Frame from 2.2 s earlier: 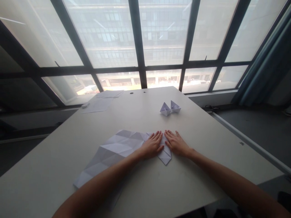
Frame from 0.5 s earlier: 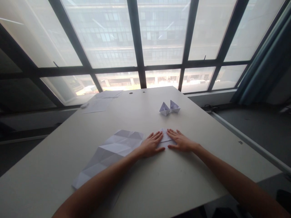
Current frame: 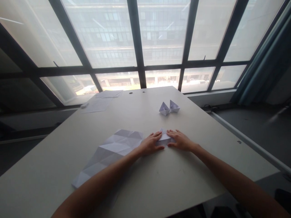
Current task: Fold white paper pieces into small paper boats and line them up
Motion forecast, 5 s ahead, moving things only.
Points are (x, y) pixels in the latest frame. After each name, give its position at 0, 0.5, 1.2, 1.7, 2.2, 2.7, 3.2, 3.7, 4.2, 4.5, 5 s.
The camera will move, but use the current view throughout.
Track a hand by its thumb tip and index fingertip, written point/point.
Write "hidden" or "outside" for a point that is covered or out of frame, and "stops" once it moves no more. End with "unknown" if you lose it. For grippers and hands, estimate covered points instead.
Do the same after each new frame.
white folded paper (boat): (165, 137) (165, 132) (166, 141) (163, 141) (165, 141) (164, 141) (167, 137) (164, 124) (162, 135) stops
left hand: (164, 148)/(164, 133) (157, 131)/(156, 131) (166, 148)/(167, 137) (165, 148)/(165, 134) (159, 139)/(153, 129) (157, 137)/(160, 130) (161, 138)/(164, 138) (163, 139)/(165, 129) (163, 137)/(162, 135) (163, 137)/(161, 133) (159, 137)/(160, 137)
right hand: (168, 146)/(165, 133) (174, 129)/(174, 130) (173, 134)/(172, 127) (164, 142)/(164, 132) (173, 135)/(174, 128) (170, 139)/(168, 133) (172, 135)/(171, 136) (171, 133)/(170, 133) (163, 140)/(163, 133) (164, 138)/(163, 129) (168, 135)/(170, 137)

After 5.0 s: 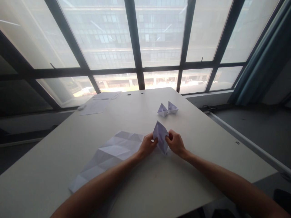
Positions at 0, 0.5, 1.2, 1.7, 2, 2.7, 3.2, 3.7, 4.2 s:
left hand: (157, 139)/(159, 139) (158, 136)/(157, 135) (156, 139)/(160, 131) (157, 133)/(158, 131) (155, 132)/(159, 133) (162, 143)/(164, 139) (162, 142)/(162, 144) (160, 137)/(156, 127) (157, 135)/(157, 139)
right hand: (167, 136)/(169, 139) (168, 138)/(170, 142) (172, 133)/(168, 129) (166, 138)/(165, 136) (166, 137)/(165, 130) (165, 137)/(164, 137) (162, 143)/(161, 137) (165, 137)/(164, 131) (169, 132)/(168, 137)

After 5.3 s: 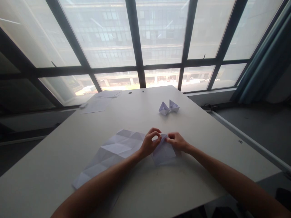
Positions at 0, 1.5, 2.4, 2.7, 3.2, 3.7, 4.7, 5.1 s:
white folded paper (boat): (163, 149) (166, 141) (163, 140) (165, 142) (163, 137) stops
left hand: (162, 137)/(161, 139) (164, 144)/(167, 136) (158, 139)/(161, 131) (165, 148)/(167, 139) (161, 143)/(165, 143) (160, 136)/(160, 139) (164, 149)/(164, 132) (163, 145)/(163, 137)
right hand: (165, 138)/(170, 142) (170, 137)/(168, 133) (168, 139)/(166, 141) (170, 149)/(165, 145) (171, 147)/(165, 141) (170, 135)/(171, 139) (167, 145)/(164, 134) (167, 142)/(164, 139)

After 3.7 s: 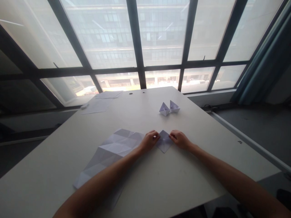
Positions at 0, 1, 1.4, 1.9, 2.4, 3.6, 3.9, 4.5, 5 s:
white folded paper (boat): (164, 141) (164, 139) (164, 140) (166, 136) (165, 138) (161, 132) (160, 132) (157, 134) (161, 133)
left hand: (160, 136)/(160, 139) (164, 149)/(164, 132) (163, 145)/(163, 137) (161, 137)/(160, 141) (164, 141)/(161, 145) (159, 133)/(164, 136) (158, 132)/(163, 137) (158, 134)/(157, 140) (155, 134)/(160, 129)
right hand: (170, 136)/(171, 140) (167, 145)/(164, 134) (167, 143)/(164, 139) (170, 133)/(172, 137) (164, 142)/(165, 143) (163, 133)/(165, 136) (161, 133)/(160, 135) (159, 134)/(161, 126) (168, 132)/(161, 128)

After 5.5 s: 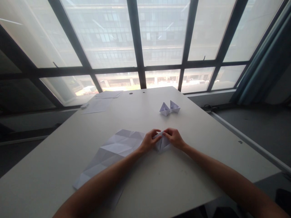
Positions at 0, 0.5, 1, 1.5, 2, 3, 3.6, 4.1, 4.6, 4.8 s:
white folded paper (boat): (161, 141) (160, 143) (159, 144) (160, 132) (159, 128) (153, 133) (155, 130) (156, 136) (159, 144) (159, 142)
left hand: (162, 137)/(162, 132) (159, 133)/(160, 136) (162, 135)/(161, 139) (150, 125)/(152, 127) (155, 130)/(152, 123) (157, 133)/(158, 131) (159, 134)/(163, 136) (151, 126)/(152, 126) (155, 129)/(158, 130) (153, 128)/(156, 129)
right hand: (163, 134)/(162, 134) (162, 134)/(162, 137) (161, 134)/(163, 138) (171, 124)/(172, 128) (174, 123)/(175, 126) (159, 141)/(162, 145) (158, 141)/(158, 144) (160, 146)/(161, 149) (160, 135)/(156, 141) (160, 134)/(158, 143)

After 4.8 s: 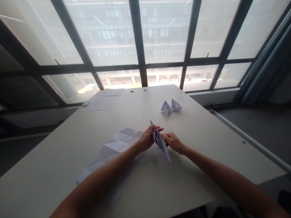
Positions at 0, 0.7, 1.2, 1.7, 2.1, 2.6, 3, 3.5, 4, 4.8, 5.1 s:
white folded paper (boat): (160, 141) (161, 134) (155, 123) (151, 111) stops
creased white paper sheet: (113, 156) (113, 156) (113, 156) (113, 156) (113, 156) (117, 160) (125, 164) (154, 155) (153, 149) (159, 149) (159, 148)
left hand: (154, 126)/(157, 127) (160, 132)/(160, 135) (155, 126)/(154, 128) (151, 118)/(149, 117) (150, 111)/(148, 112) (131, 134)/(135, 133) (133, 152)/(137, 139) (158, 149)/(159, 133) (149, 138)/(149, 139) (161, 150)/(161, 136) (160, 150)/(159, 135)
right hand: (161, 133)/(160, 142) (164, 131)/(167, 138) (160, 124)/(162, 129) (158, 112)/(160, 117) (160, 123)/(161, 128) (138, 154)/(134, 147) (146, 149)/(144, 145) (165, 148)/(160, 134) (166, 136)/(166, 138) (163, 139)/(162, 128) (162, 141)/(163, 131)

